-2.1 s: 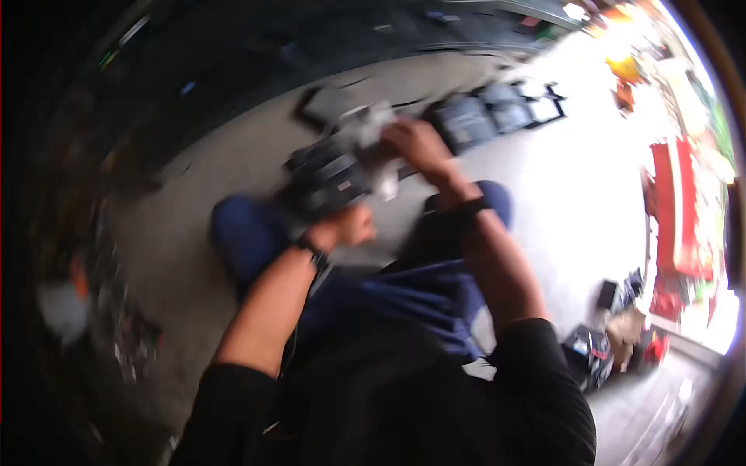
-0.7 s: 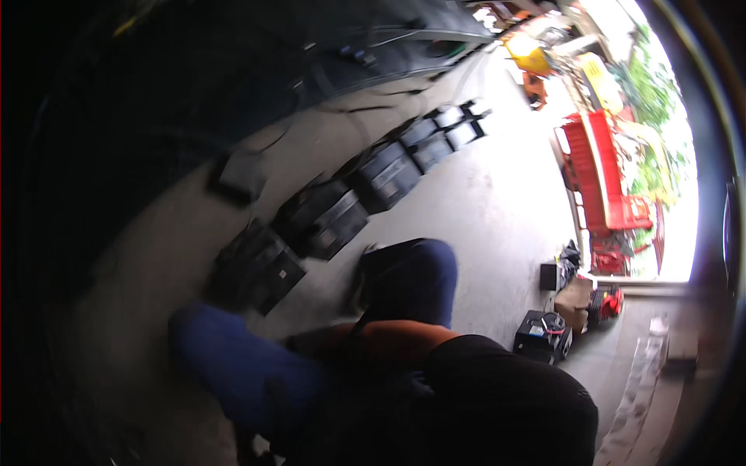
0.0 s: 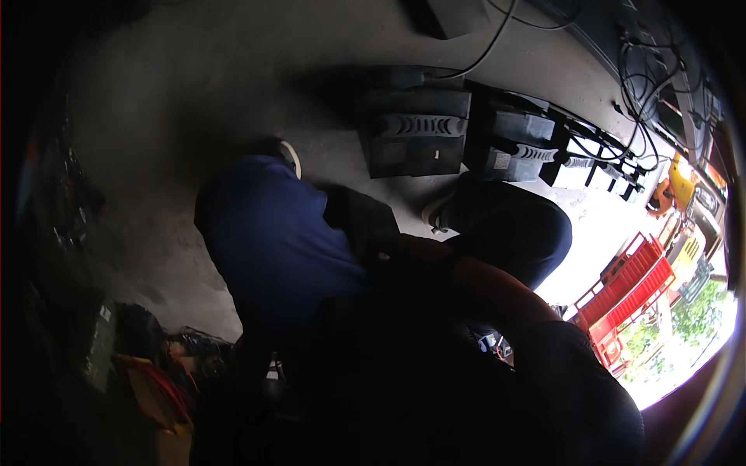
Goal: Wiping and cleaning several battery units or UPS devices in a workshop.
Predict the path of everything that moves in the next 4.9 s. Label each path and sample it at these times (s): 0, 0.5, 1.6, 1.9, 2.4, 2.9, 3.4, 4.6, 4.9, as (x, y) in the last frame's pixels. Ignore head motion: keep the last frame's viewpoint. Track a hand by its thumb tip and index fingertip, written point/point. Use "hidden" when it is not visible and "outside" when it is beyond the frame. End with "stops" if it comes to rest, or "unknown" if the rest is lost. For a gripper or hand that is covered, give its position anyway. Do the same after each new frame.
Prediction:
white cleaning cloth: hidden hidden (194, 153) (256, 120) (444, 206) (425, 132) (413, 141) hidden hidden
dark box used as a seat: (361, 219) (347, 229) (380, 251) stops
left hand: (227, 367)/(219, 356) (258, 361)/(253, 352) (150, 191)/(146, 170) (216, 183)/(184, 107) (436, 215)/(454, 195) (374, 101)/(365, 58) (458, 96)/(451, 47) (524, 122)/(519, 67) (490, 114)/(481, 59)
right hand: (275, 257)/(273, 248) (358, 277)/(354, 263) (423, 195)/(404, 191) (528, 197)/(515, 174) (434, 230)/(448, 179) (428, 166)/(429, 130) (362, 179)/(352, 151) (406, 162)/(399, 132) (411, 165)/(416, 133)

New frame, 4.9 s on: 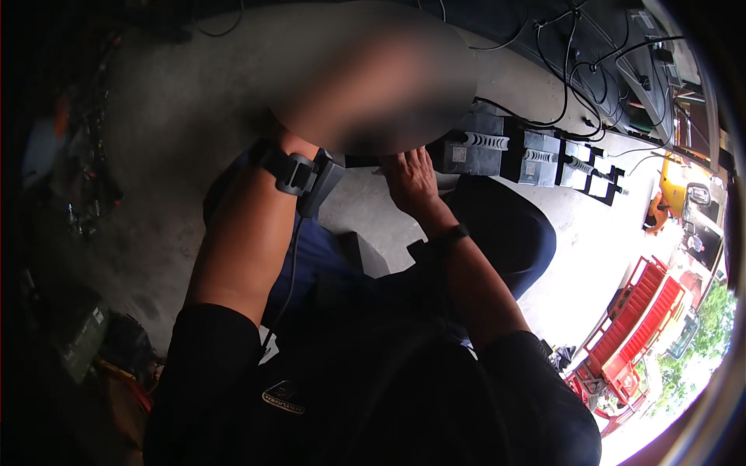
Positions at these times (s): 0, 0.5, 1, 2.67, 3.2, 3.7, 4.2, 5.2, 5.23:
white cleaning cloth: hidden hidden (372, 142) (375, 101) (414, 101) (409, 111) (406, 111) (398, 118) (382, 118)
left hand: (420, 86)/(413, 57) (423, 87)/(419, 58) (428, 85)/(422, 57) (413, 74)/(417, 45) (426, 69)/(428, 42) (421, 68)/(417, 40) (418, 67)/(414, 38) (453, 79)/(447, 47) (434, 77)/(426, 46)
right hand: (388, 168)/(390, 139) (339, 178)/(334, 151) (345, 181)/(341, 152) (339, 136)/(345, 118) (364, 125)/(369, 113) (365, 128)/(370, 124) (359, 127)/(365, 122) (355, 130)/(358, 119) (348, 138)/(352, 127)

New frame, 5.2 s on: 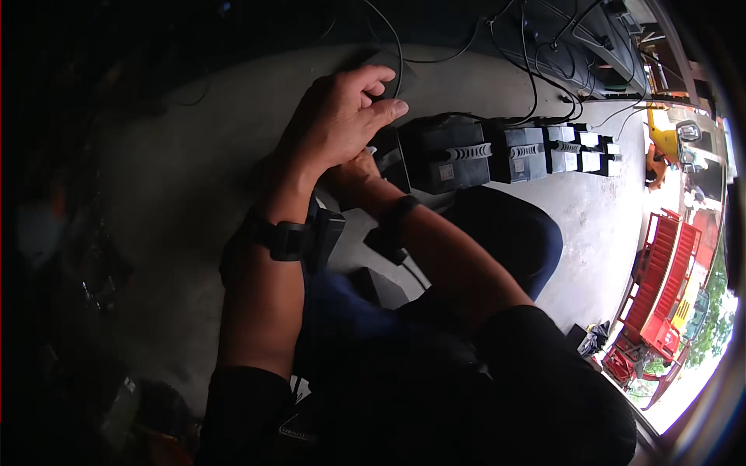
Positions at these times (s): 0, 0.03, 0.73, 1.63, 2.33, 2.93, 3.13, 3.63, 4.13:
white cleaning cloth: (369, 151) (355, 155) (349, 142) hidden (392, 132) (342, 113) (268, 103) (293, 138) (289, 136)
left hand: (403, 106)/(389, 75) (384, 111)/(369, 81) (378, 107)/(361, 78) (380, 115)/(364, 85) (374, 105)/(359, 78) (332, 121)/(331, 97) (267, 116)/(265, 104) (297, 148)/(296, 138) (289, 145)/(286, 139)
right hand: (332, 175)/(333, 163) (328, 184)/(330, 172) (317, 176)/(312, 163) (352, 149)/(350, 134) (389, 132)/(389, 124) unknown

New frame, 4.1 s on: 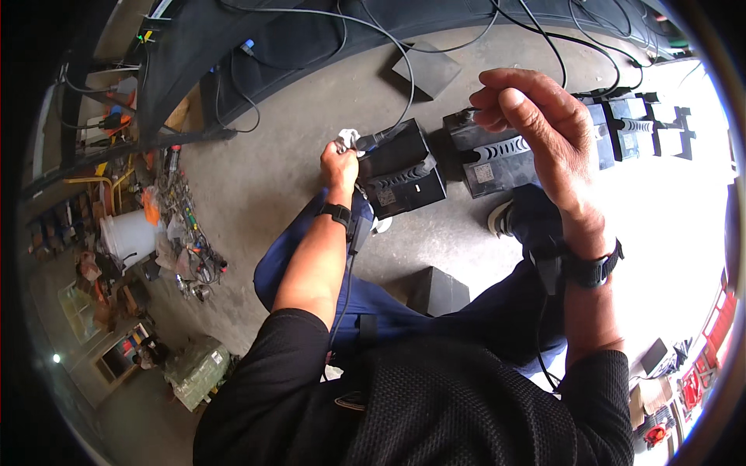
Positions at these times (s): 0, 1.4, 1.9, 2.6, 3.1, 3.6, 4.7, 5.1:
white cleaning cloth: (347, 141) (392, 132) (400, 127) (403, 124) (403, 124) (392, 128) (325, 69) (423, 148)
left hand: (349, 149)/(346, 144) (385, 137)/(387, 128) (393, 131)/(392, 122) (390, 131)/(394, 122) (397, 128)/(404, 115) (387, 130)/(397, 122) (327, 69)/(318, 65) (426, 151)/(423, 138)
right hand: (510, 96)/(485, 81) (501, 85)/(486, 72) (509, 80)/(491, 67) (517, 73)/(498, 67) (509, 77)/(493, 67) (522, 78)/(503, 65) (516, 51)/(501, 49) (435, 161)/(431, 117)

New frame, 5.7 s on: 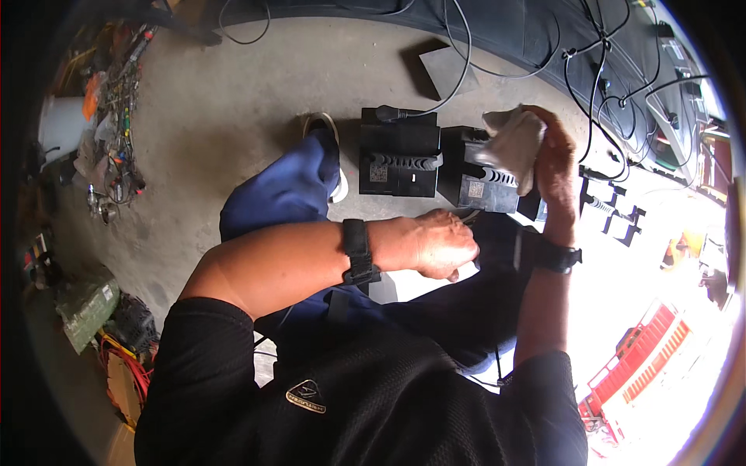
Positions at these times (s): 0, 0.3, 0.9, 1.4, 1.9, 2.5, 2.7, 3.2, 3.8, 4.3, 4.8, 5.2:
white cleaning cloth: (511, 143) (441, 144) (416, 125) (393, 129) (382, 130) hidden hidden hidden hidden hidden hidden hidden
left hand: (454, 277)/(458, 253) (474, 256)/(470, 231) (498, 252)/(497, 225) (497, 255)/(497, 233) (485, 247)/(500, 225) (479, 245)/(496, 217) (479, 248)/(497, 220) (483, 237)/(500, 209) (481, 242)/(500, 215) (474, 243)/(496, 217) (471, 236)/(497, 214) (485, 221)/(505, 194)
right hand: (532, 135)/(529, 110) (458, 143)/(454, 118) (396, 152)/(395, 137) (375, 154)/(376, 137) (378, 162)/(380, 141) unknown

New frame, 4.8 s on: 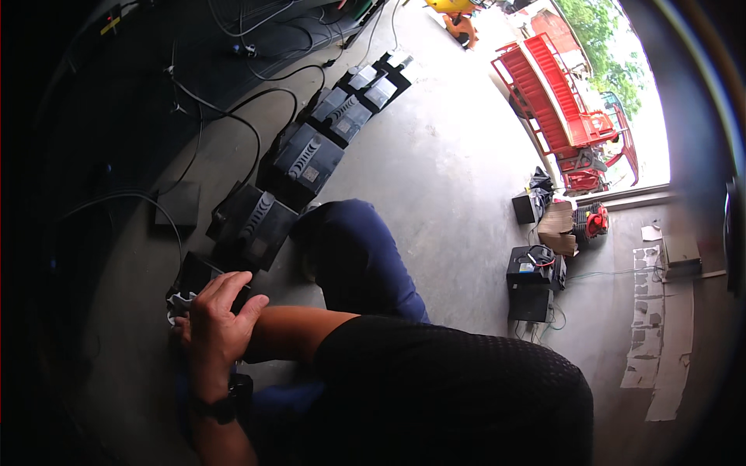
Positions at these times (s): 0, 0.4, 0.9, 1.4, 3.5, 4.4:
white cleaning cloth: hidden hidden hidden hidden (207, 269) (218, 296)
left hand: (263, 299)/(250, 270) (254, 281)/(239, 254) (253, 274)/(240, 248) (255, 284)/(245, 259) (142, 271)/(134, 264) (219, 313)/(219, 301)

